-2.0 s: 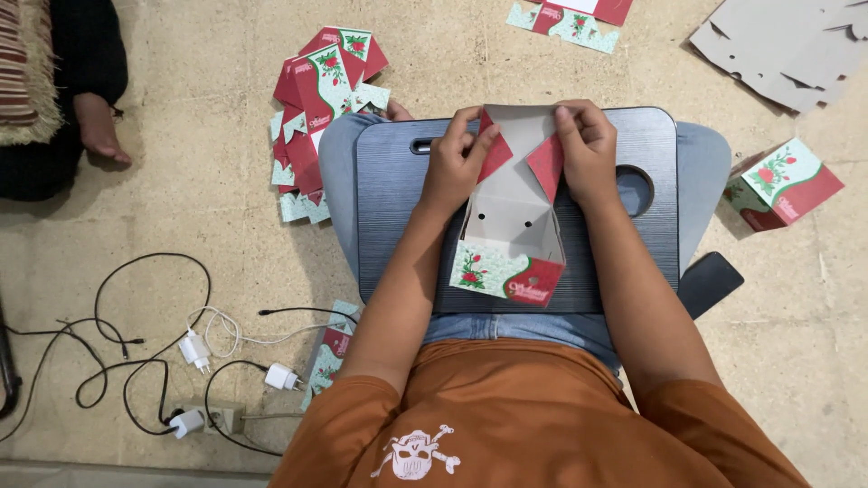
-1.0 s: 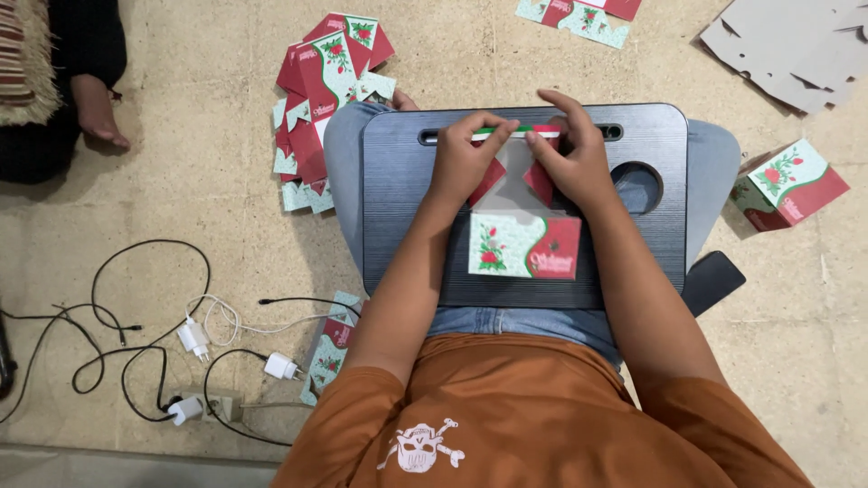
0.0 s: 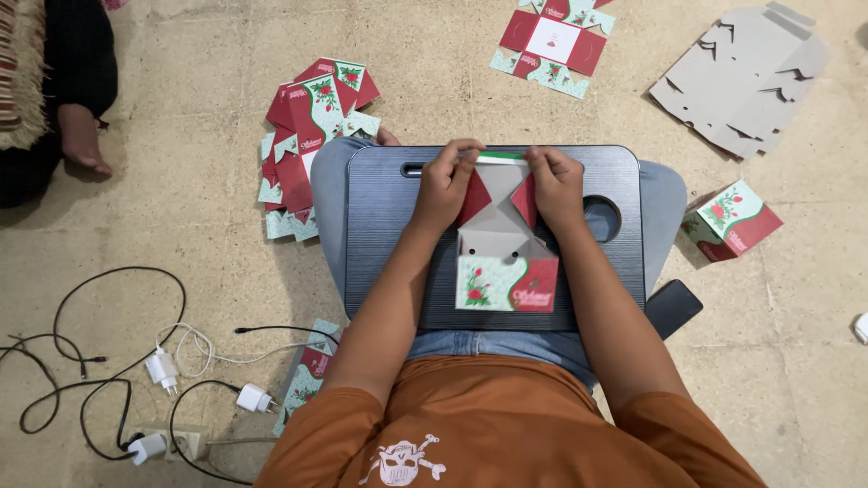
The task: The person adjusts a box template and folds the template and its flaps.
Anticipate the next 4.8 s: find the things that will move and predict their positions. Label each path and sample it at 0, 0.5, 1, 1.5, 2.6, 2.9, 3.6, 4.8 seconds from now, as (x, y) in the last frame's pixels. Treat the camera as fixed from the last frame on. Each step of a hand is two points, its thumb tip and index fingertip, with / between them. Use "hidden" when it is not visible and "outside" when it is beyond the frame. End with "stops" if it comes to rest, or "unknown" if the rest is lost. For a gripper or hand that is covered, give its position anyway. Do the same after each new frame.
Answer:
red and mint floral gift box: (505, 237) (494, 232) (534, 176) (539, 164) (494, 191) (553, 146) (500, 136) (521, 143)
left hand: (469, 148)/(484, 150) (459, 144)/(466, 138) (439, 151)/(482, 134) (459, 156)/(505, 142) (454, 150)/(455, 138) (472, 197)/(463, 111) (501, 184)/(442, 110) (516, 200)/(469, 121)
right hand: (533, 145)/(523, 160) (516, 164)/(527, 122) (612, 144)/(631, 133) (540, 161)/(604, 134) (525, 175)/(531, 147) (585, 152)/(599, 132) (551, 197)/(542, 147) (571, 186)/(553, 138)

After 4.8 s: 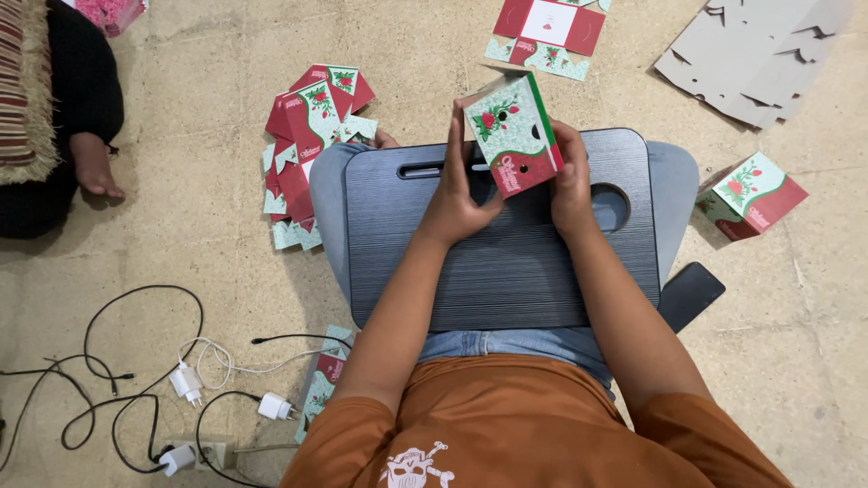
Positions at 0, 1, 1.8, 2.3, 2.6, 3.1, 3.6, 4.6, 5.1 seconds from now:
red and mint floral gift box: (511, 133) (517, 146) (502, 148) (503, 147) (495, 144) (502, 150) (485, 146) (503, 153) (479, 152)
left hand: (511, 192)/(454, 115) (527, 216)/(469, 123) (519, 195)/(455, 124) (513, 191)/(454, 122) (520, 193)/(449, 129) (522, 199)/(455, 135) (511, 194)/(439, 133) (503, 210)/(445, 120) (502, 208)/(430, 119)
right hand: (566, 173)/(545, 125) (564, 173)/(552, 141) (539, 171)/(537, 139) (540, 155)/(540, 138) (538, 156)/(548, 130) (536, 156)/(560, 130) (523, 169)/(539, 127) (559, 195)/(543, 127) (523, 238)/(501, 136)

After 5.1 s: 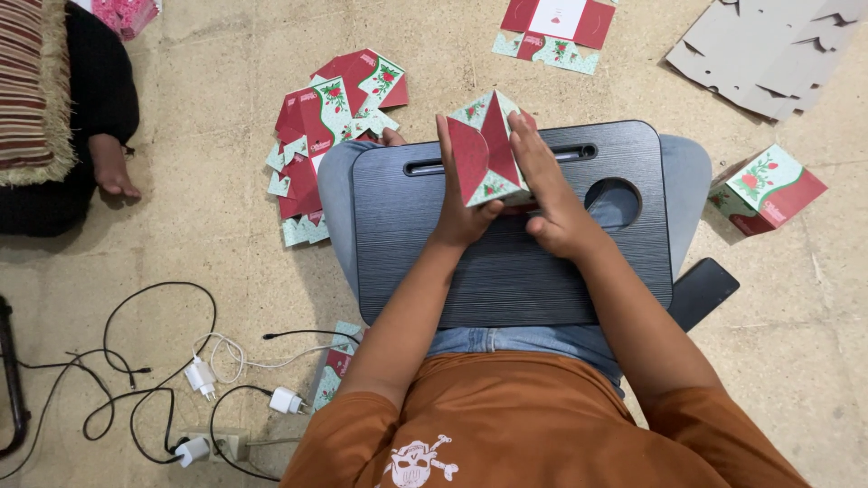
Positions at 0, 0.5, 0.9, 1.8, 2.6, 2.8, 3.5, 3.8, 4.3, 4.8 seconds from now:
red and mint floral gift box: (488, 149) (487, 144) (500, 131) (863, 228) (750, 181) (728, 173) (742, 171) stops
red and mint floral gift box: (769, 190) (769, 190) (769, 190) (769, 190) (718, 124) (712, 118) stops
stack of flat box templates: (324, 140) (324, 140) (324, 140) (324, 140) (324, 140) (324, 140) (333, 99) (332, 116) (336, 118) (340, 119)
left hand: (512, 205)/(439, 116) (434, 165)/(438, 110) (454, 171)/(446, 116) (477, 156)/(481, 133) (484, 154)/(494, 155) (484, 156)/(493, 156) (320, 157)/(307, 148) (302, 175)/(288, 170) (317, 160)/(312, 160) (323, 168)/(320, 163)
right hand: (534, 236)/(511, 132) (523, 201)/(510, 157) (540, 165)/(557, 107) outside (731, 200)/(733, 201) (701, 199)/(727, 197) (752, 205)/(775, 188) (675, 181)/(680, 165) (673, 184)/(673, 171) (675, 189)/(675, 176)

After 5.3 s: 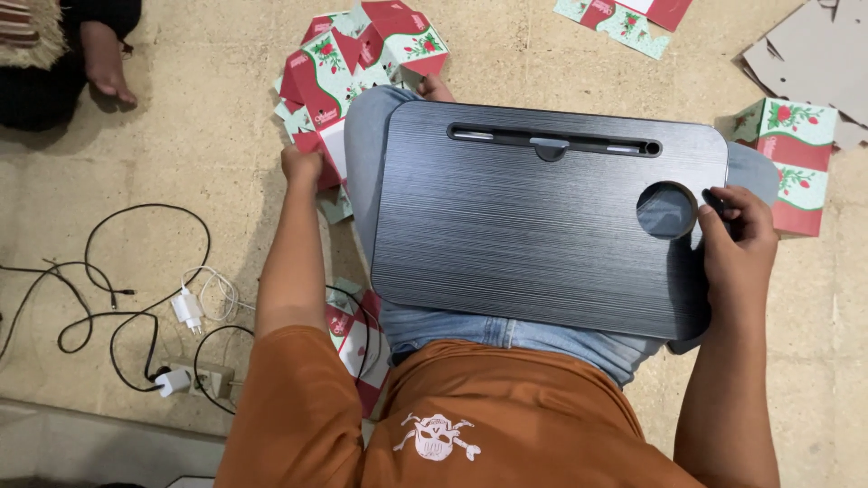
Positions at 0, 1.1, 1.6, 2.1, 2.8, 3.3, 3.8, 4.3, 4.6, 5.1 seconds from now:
stack of flat box templates: (350, 84) (364, 62) (365, 33) (360, 32) (328, 69) (322, 92) (328, 112) (320, 125) (313, 137) (313, 137)
flat red and mint box template: hidden hidden hidden hidden hidden hidden hidden (340, 134) (333, 138) (308, 123)
dark wood-grain lap desk: (547, 220) (537, 216) (535, 200) (530, 201) (529, 211) (524, 227) (532, 233) (533, 231) (530, 226) (527, 223)
left hand: (321, 149)/(315, 145) (322, 80)/(320, 63) (360, 82)/(309, 37) (334, 77)/(324, 71) (304, 140)/(265, 116) (346, 149)/(301, 130) (319, 147)/(307, 143) (315, 143)/(302, 138) (305, 132)/(291, 126) (244, 96)/(244, 90)
right hand: (708, 209)/(715, 192) (658, 136)/(670, 132) (661, 135)/(671, 132) (662, 139)/(673, 135) (670, 136)/(682, 134) (679, 143)/(693, 144) (677, 143)/(689, 141) (659, 139)/(676, 142) stops

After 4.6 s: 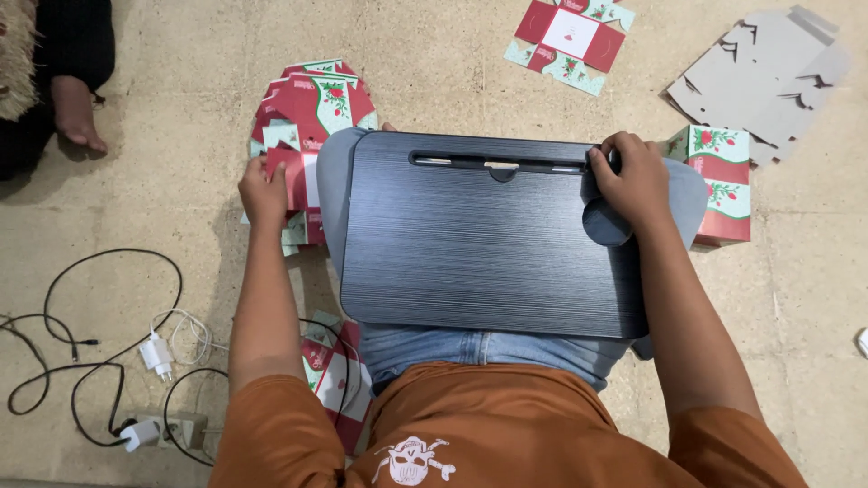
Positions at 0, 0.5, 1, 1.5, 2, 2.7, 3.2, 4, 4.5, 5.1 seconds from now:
flat red and mint box template: (309, 169) (287, 154) (392, 178) (509, 204) (506, 205) (495, 209) (497, 204) (468, 212) (469, 231) (477, 223)
left hand: (283, 165)/(270, 160) (228, 132)/(227, 127) unknown
right hand: (591, 153)/(605, 157) (593, 152)/(605, 154) (593, 152)/(603, 147) (606, 141)/(607, 135) (551, 175)/(565, 136) (488, 187)/(487, 148) (489, 186)/(489, 148) (486, 191)/(492, 157) (484, 209)/(479, 157) (492, 185)/(528, 126)

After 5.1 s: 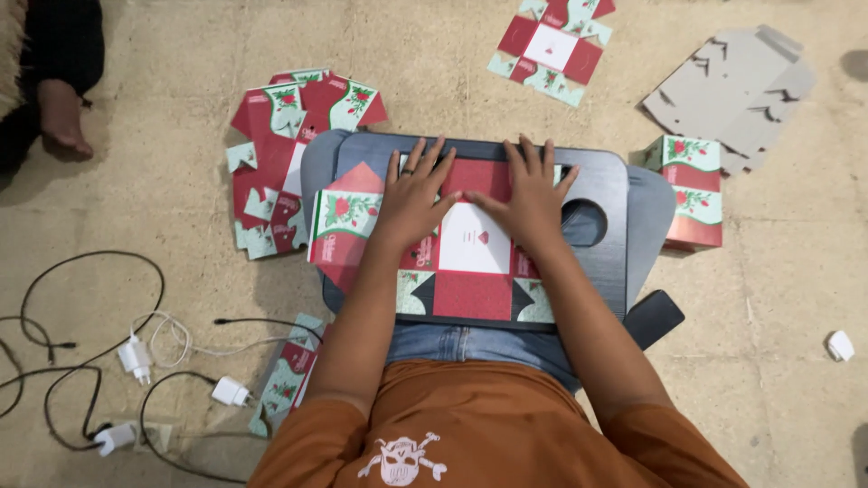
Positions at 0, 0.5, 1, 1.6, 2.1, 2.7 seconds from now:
flat red and mint box template: (454, 236) (450, 239) (441, 239) stops
left hand: (459, 196)/(455, 154) (446, 184)/(442, 149) (267, 191)/(225, 203) (282, 190)/(230, 203) (298, 198)/(281, 159) (320, 181)/(309, 162)

